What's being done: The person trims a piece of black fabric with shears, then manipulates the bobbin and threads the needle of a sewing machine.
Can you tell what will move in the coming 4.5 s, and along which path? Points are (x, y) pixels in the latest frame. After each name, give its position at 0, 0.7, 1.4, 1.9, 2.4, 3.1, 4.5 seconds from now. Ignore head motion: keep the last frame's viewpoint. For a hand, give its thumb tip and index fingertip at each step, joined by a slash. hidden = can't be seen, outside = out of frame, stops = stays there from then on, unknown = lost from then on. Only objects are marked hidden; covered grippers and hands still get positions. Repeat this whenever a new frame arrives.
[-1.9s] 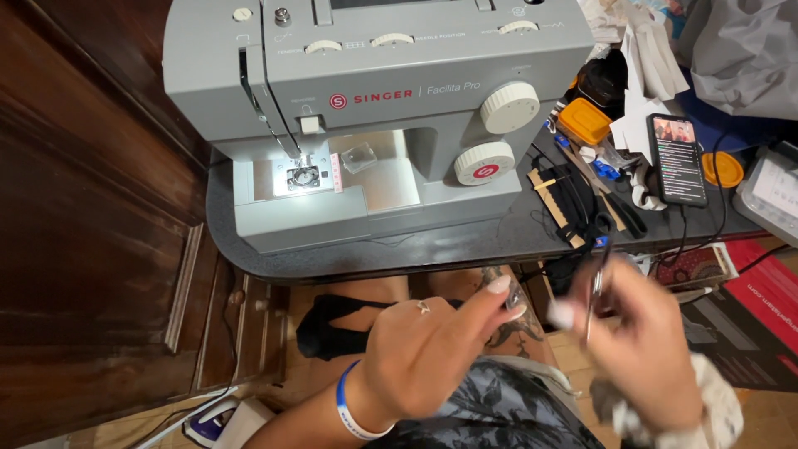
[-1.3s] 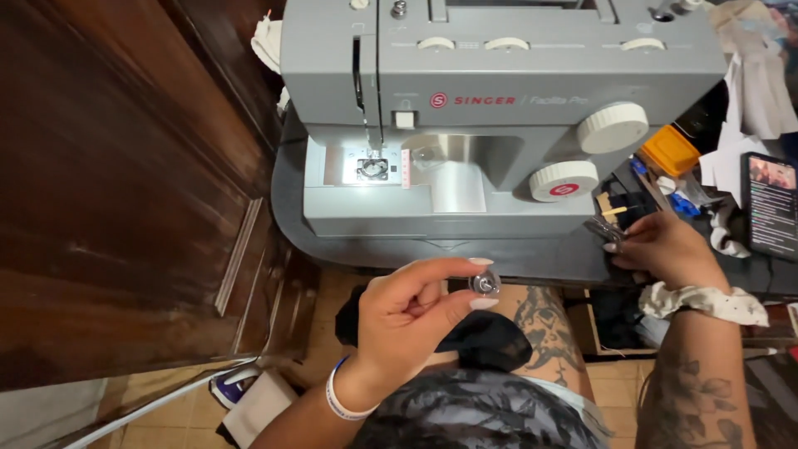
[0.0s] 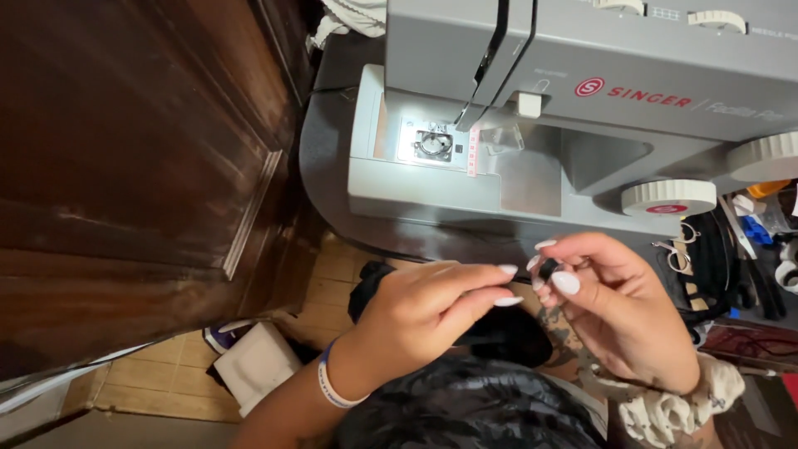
bobbin with black thread: (550, 269) (452, 163) (468, 208) (469, 231) (468, 233) (463, 219) (433, 143)
left hand: (502, 298)/(503, 265) (401, 202)/(406, 190) (436, 209)/(414, 183) (435, 200)/(413, 141) (444, 205)/(441, 165) (407, 139)/(377, 74) (389, 146)/(389, 143)
right hand: (558, 283)/(545, 256) (449, 173)/(456, 154) (471, 208)/(477, 192) (474, 240)/(476, 224) (473, 241)/(475, 226) (470, 227)/(474, 214) (452, 149)/(471, 167)

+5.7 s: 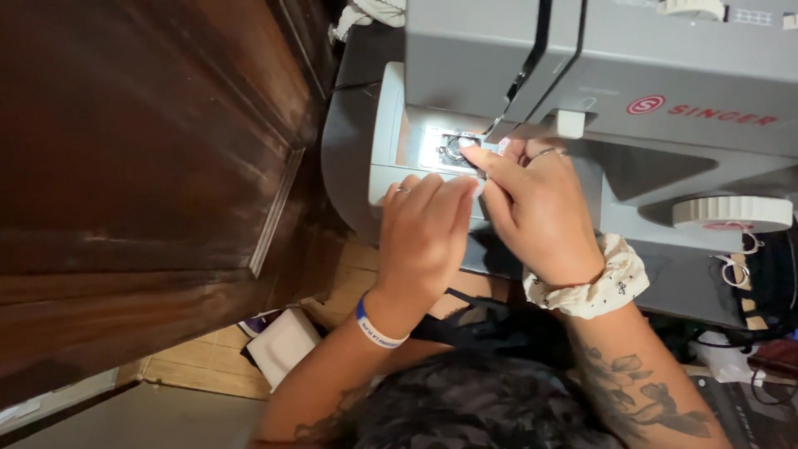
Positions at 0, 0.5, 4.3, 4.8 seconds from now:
left hand: (473, 192)/(470, 191) (383, 134)/(382, 135) (393, 114)/(369, 117) (389, 124)/(361, 119)

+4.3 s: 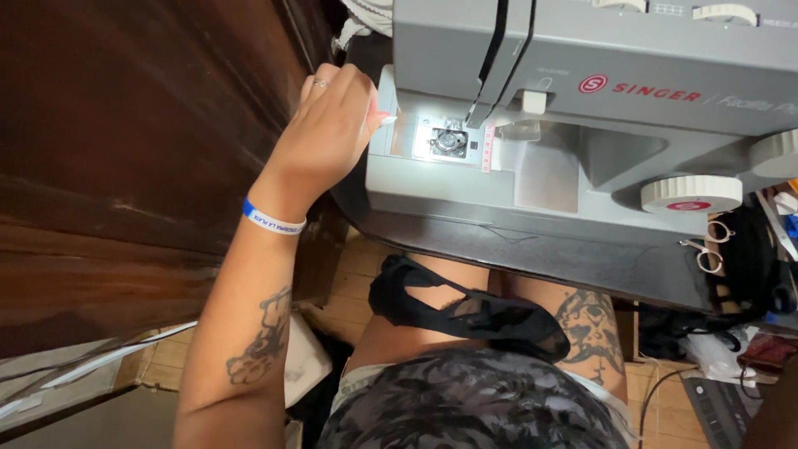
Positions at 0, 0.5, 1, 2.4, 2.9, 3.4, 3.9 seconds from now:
small metal scissors: (706, 247) (706, 247) (706, 247) hidden (459, 140) (404, 126) (319, 288)
left hand: (383, 109)/(361, 111) (380, 120)/(354, 113) (455, 189)/(451, 138) (392, 218)/(396, 210) (353, 232)/(363, 223) (339, 226)/(348, 219) (288, 189)/(299, 192)

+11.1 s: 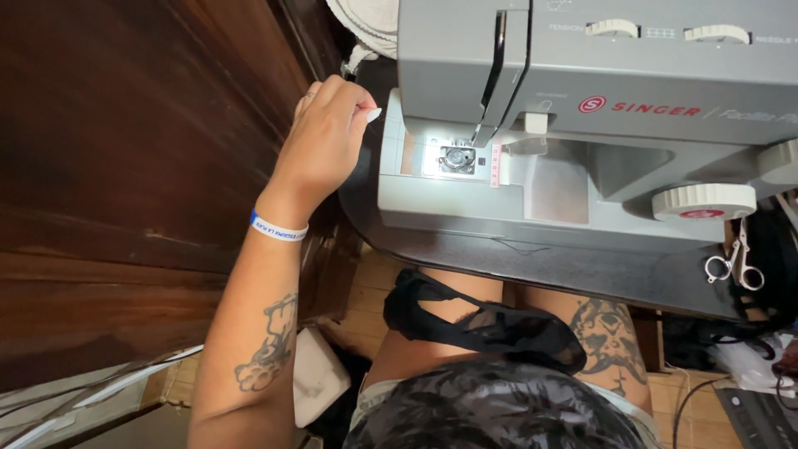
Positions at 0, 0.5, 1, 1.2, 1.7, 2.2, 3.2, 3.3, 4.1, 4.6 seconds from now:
small metal scissors: (738, 258) (738, 258) (738, 258) (738, 258) (740, 258) (774, 308) (485, 218) (487, 200) (446, 176) (414, 168)
left hand: (364, 112)/(368, 121) (364, 112)/(366, 126) (369, 148)/(368, 134) (361, 183)/(364, 177) (351, 221)/(358, 217) (370, 232)/(373, 229) (459, 235)/(476, 233) (439, 231)/(456, 234) (394, 238)/(408, 246) (395, 242)/(407, 247)

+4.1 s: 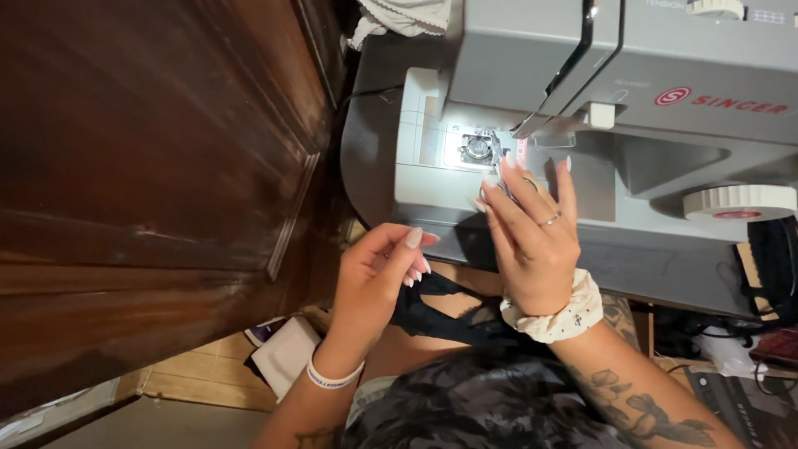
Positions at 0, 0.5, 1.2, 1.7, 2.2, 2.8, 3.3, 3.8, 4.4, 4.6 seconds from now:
small metal scissors: (499, 168) (462, 157) (482, 248) (494, 302) (511, 310) (512, 310) (510, 310) (513, 313) stops
left hand: (415, 232)/(428, 240) (415, 236)/(427, 241) (404, 198)/(399, 179) (457, 128)/(469, 76) (384, 104)/(397, 76) (456, 117)/(466, 41) (366, 78)/(374, 68) (389, 96)/(378, 107) (441, 133)/(425, 141) (410, 114)/(380, 64)
right hand: (486, 201)/(485, 189) (457, 196)/(452, 177) (375, 314)/(364, 309) (491, 333)/(479, 314) (511, 341)/(501, 322) (513, 343)/(503, 326) stops

